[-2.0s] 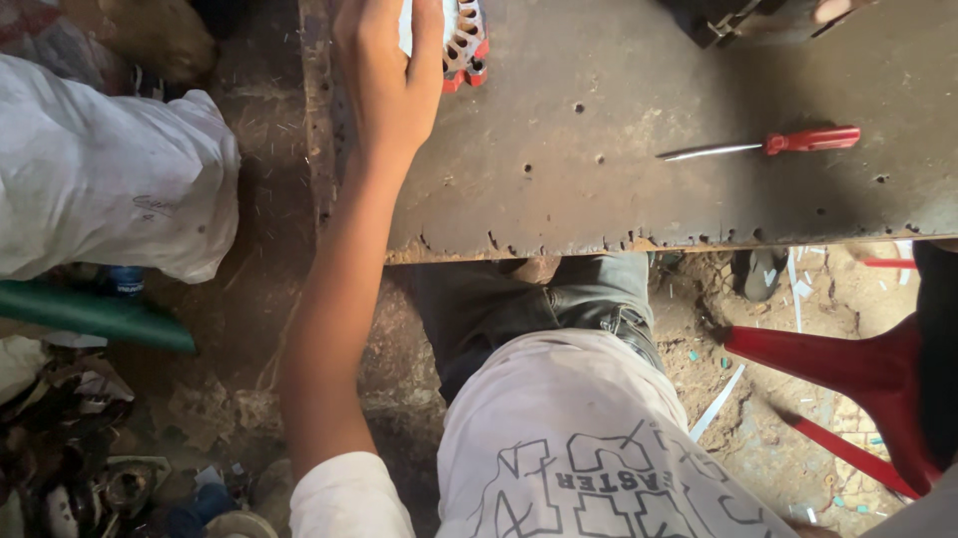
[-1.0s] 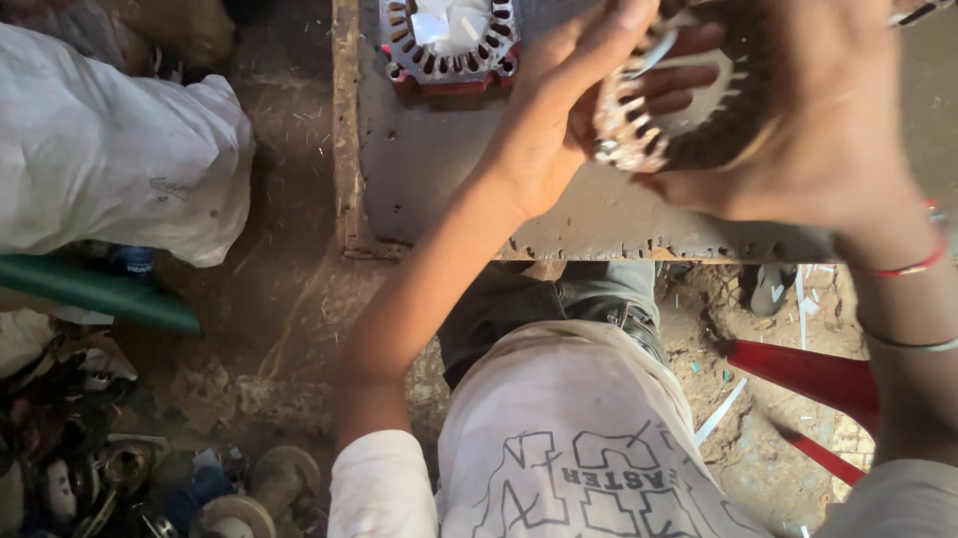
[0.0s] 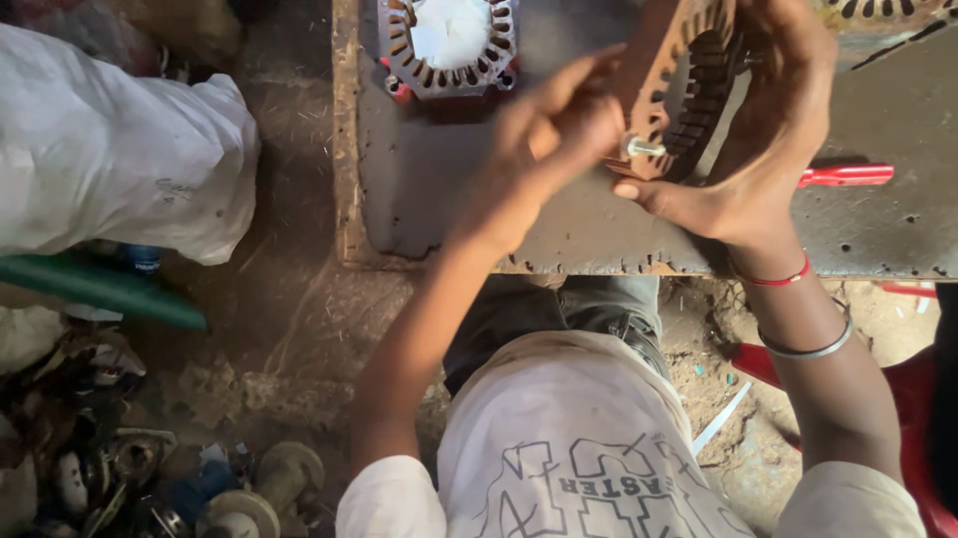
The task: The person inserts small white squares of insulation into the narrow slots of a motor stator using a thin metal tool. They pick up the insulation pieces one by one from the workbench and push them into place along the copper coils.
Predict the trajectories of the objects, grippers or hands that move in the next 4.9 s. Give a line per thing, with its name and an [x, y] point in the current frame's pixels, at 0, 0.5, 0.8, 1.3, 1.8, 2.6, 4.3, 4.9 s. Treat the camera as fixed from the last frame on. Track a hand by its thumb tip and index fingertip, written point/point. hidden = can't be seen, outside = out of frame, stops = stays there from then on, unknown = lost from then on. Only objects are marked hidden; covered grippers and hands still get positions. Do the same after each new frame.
rusty red motor stator: [681, 90] [659, 114] [496, 52] [455, 29] [471, 31] [451, 36] stops
white insulation square: hidden hidden [587, 107] [587, 107] [587, 107] [587, 107] [594, 69] [596, 69]
left hand: [600, 124]/[617, 66] [656, 180]/[659, 101] [490, 136]/[482, 84] [421, 79]/[442, 8] [451, 90]/[480, 27] [479, 94]/[477, 29] [594, 95]/[623, 60] [629, 88]/[626, 48]
right hand: [613, 173]/outside [674, 241]/outside [594, 136]/outside [601, 146]/[637, 60] [588, 142]/[629, 44] [594, 154]/[624, 71] unknown

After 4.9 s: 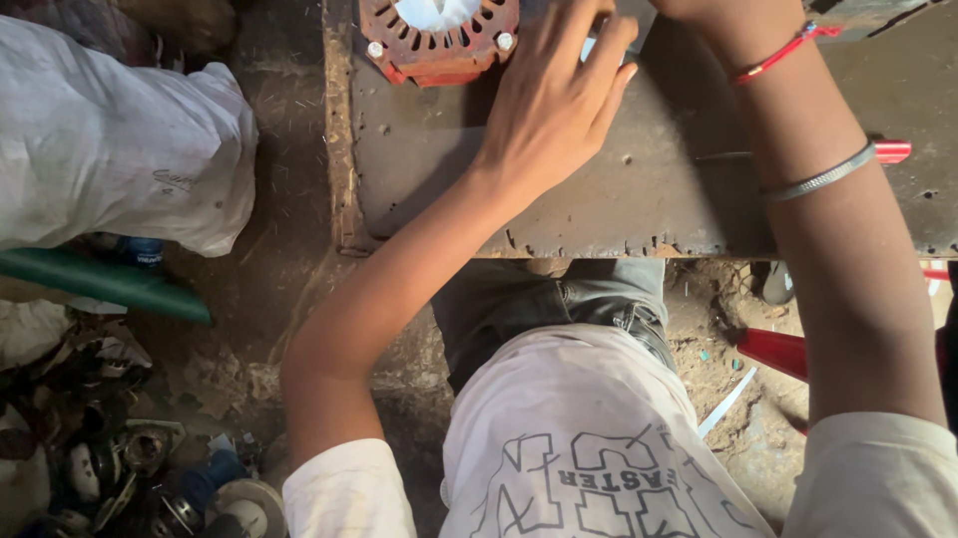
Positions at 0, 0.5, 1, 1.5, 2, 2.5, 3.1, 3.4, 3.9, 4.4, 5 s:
red-handled screwdriver: [808, 152] [808, 152] [782, 169] [684, 213] [655, 211] [652, 195] [643, 220] [651, 212] [652, 213] [643, 222] [637, 224]
white insulation square: [596, 51] [592, 59] [588, 66] [604, 134] [609, 204] [609, 188] [611, 206] [611, 211] [602, 239] [602, 221] [605, 218]
left hand: [630, 70]/[626, 28] [681, 58]/outside [587, 94]/[592, 59] [567, 150]/[591, 130] [593, 250]/[614, 218] [602, 254]/[612, 205] [610, 258]/[614, 228] [604, 246]/[614, 231] [594, 240]/[625, 227] [598, 271]/[620, 235] [616, 272]/[609, 237]

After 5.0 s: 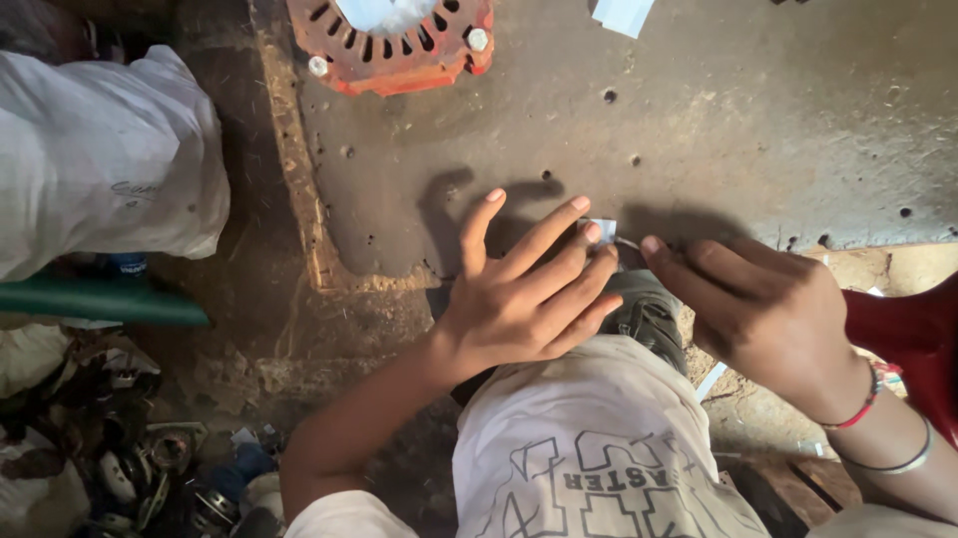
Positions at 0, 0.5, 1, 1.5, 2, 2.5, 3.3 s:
red-handled screwdriver: [635, 245] [656, 268] [723, 232] [733, 230] [647, 230] [634, 228] [643, 256]
white insulation square: hidden hidden hidden hidden [588, 213] [592, 215] [583, 253]
left hand: [612, 293]/[604, 253] [598, 277]/[604, 231] unknown
right hand: [706, 288]/[646, 239] [725, 299]/[658, 261] [736, 249]/[728, 220] [742, 249]/[738, 223] [703, 271]/[669, 234] [684, 279]/[645, 229] [717, 296]/[666, 254]

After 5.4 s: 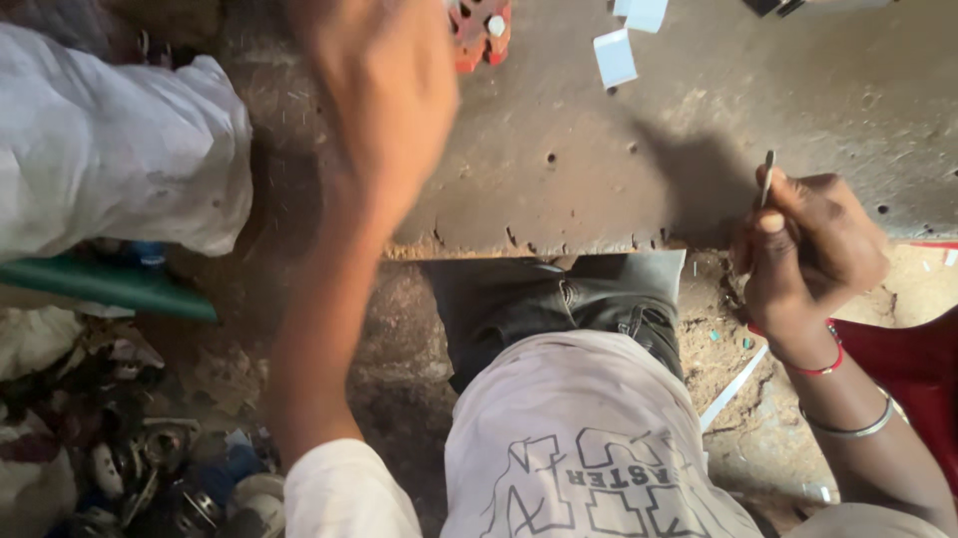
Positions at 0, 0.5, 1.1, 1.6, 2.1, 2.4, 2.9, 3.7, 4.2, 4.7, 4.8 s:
red-handled screwdriver: [765, 188] [720, 186] [636, 216] [630, 230] [634, 282] [643, 216] [632, 231] [731, 195] [736, 202] [740, 211] [740, 214]
white insulation square: [614, 58] [612, 175] [595, 202] [591, 192] [592, 198] [595, 200] [594, 205] hidden hidden [574, 31] [574, 31]
white insulation square: hidden hidden hidden hidden hidden hidden hidden hidden hidden [646, 172] [619, 244]
left hand: [461, 33]/[466, 23] [597, 233]/[607, 188] [582, 243]/[604, 226] [584, 252]/[607, 200] [583, 221]/[589, 199] [579, 246]/[599, 213] [580, 256]/[597, 231] [625, 183]/[626, 86] [567, 39]/outside [628, 259]/[619, 199] [603, 261]/[615, 244]
right hand: [767, 212]/[765, 178] [741, 228]/[730, 192] [697, 273]/[651, 208] [686, 265]/[642, 221] [697, 296]/[651, 268] [712, 260]/[663, 212] [702, 279]/[647, 219] [740, 207]/[738, 193] [743, 217]/[739, 194] [747, 227]/[739, 209] [747, 225]/[742, 207]

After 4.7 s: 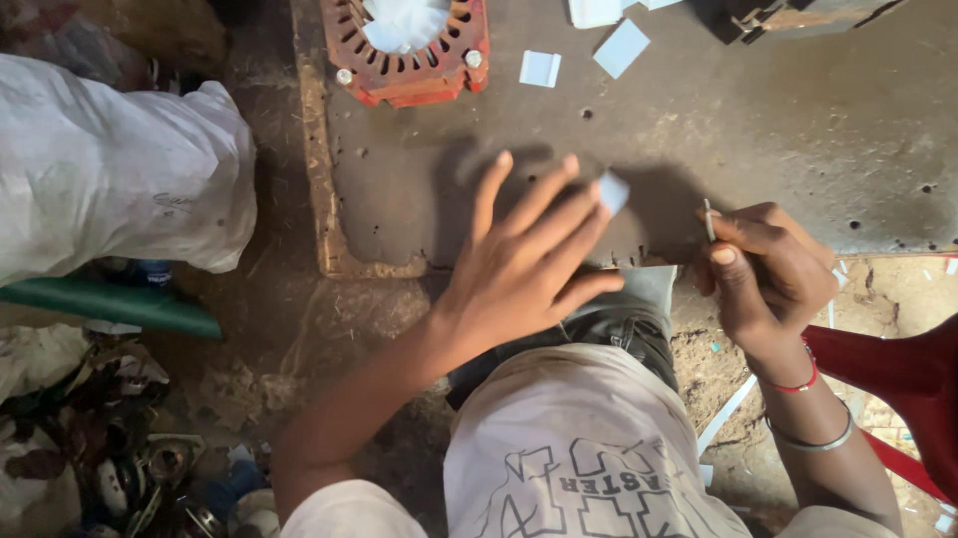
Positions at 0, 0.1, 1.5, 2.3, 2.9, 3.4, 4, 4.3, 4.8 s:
red-handled screwdriver: [709, 226] [710, 228] [628, 287] [604, 227] [719, 212] [704, 224] [632, 226] [628, 222] [597, 310]
white insulation square: [611, 191] [589, 259] [569, 218] [566, 208] [511, 73] stops
white insulation square: [621, 48] [621, 48] [621, 48] [621, 48] [621, 48] [590, 258] [583, 219] [584, 214] [578, 222]
left hand: [607, 273]/[596, 216] [582, 275]/[592, 259] [564, 236]/[573, 215] [552, 255]/[576, 221] [604, 114]/[592, 37] [567, 267]/[588, 253] [579, 261]/[599, 237] [575, 249]/[593, 231] [587, 252]/[587, 235]
right hand: [716, 240]/[709, 223] [716, 238]/[712, 221] [697, 305]/[640, 278] [664, 270]/[618, 227] [726, 228]/[724, 202] [713, 233]/[712, 214] [689, 267]/[644, 224] [690, 280]/[636, 224] [665, 322]/[618, 297]

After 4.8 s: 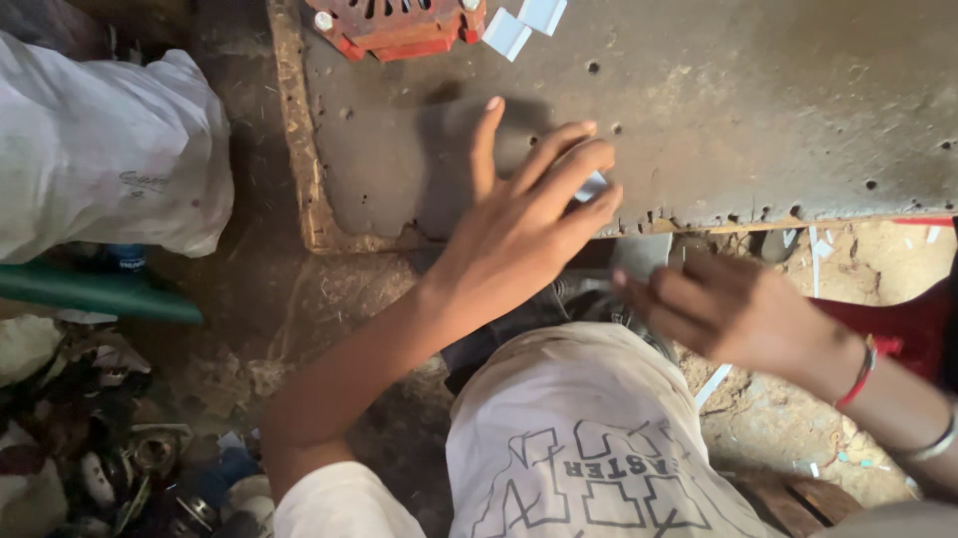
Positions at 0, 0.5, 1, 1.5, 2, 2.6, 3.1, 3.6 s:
red-handled screwdriver: [603, 284] [626, 196] [623, 183] [671, 189] [738, 183] [755, 178] [755, 182] [642, 192]
white insulation square: [591, 187] [588, 186] [589, 170] [589, 164] [527, 48] stops
white insulation square: hidden hidden hidden hidden hidden [661, 95] [711, 126] [713, 132]
stack of white insulation squares: hidden hidden hidden hidden outside [630, 73] [635, 28] [635, 28]
left hand: [595, 223]/[595, 205] [582, 237]/[598, 202] [574, 234]/[592, 194] [584, 250]/[591, 172] [666, 63]/outside [637, 103]/[651, 80] [605, 140]/[651, 103] [593, 235]/[620, 207]
right hand: [673, 294]/[626, 269] [695, 240]/[648, 194] [686, 239]/[637, 181] [714, 218]/[682, 188] [747, 196]/[743, 179] [761, 195]/[760, 175] [760, 196]/[758, 180] [710, 233]/[663, 189]

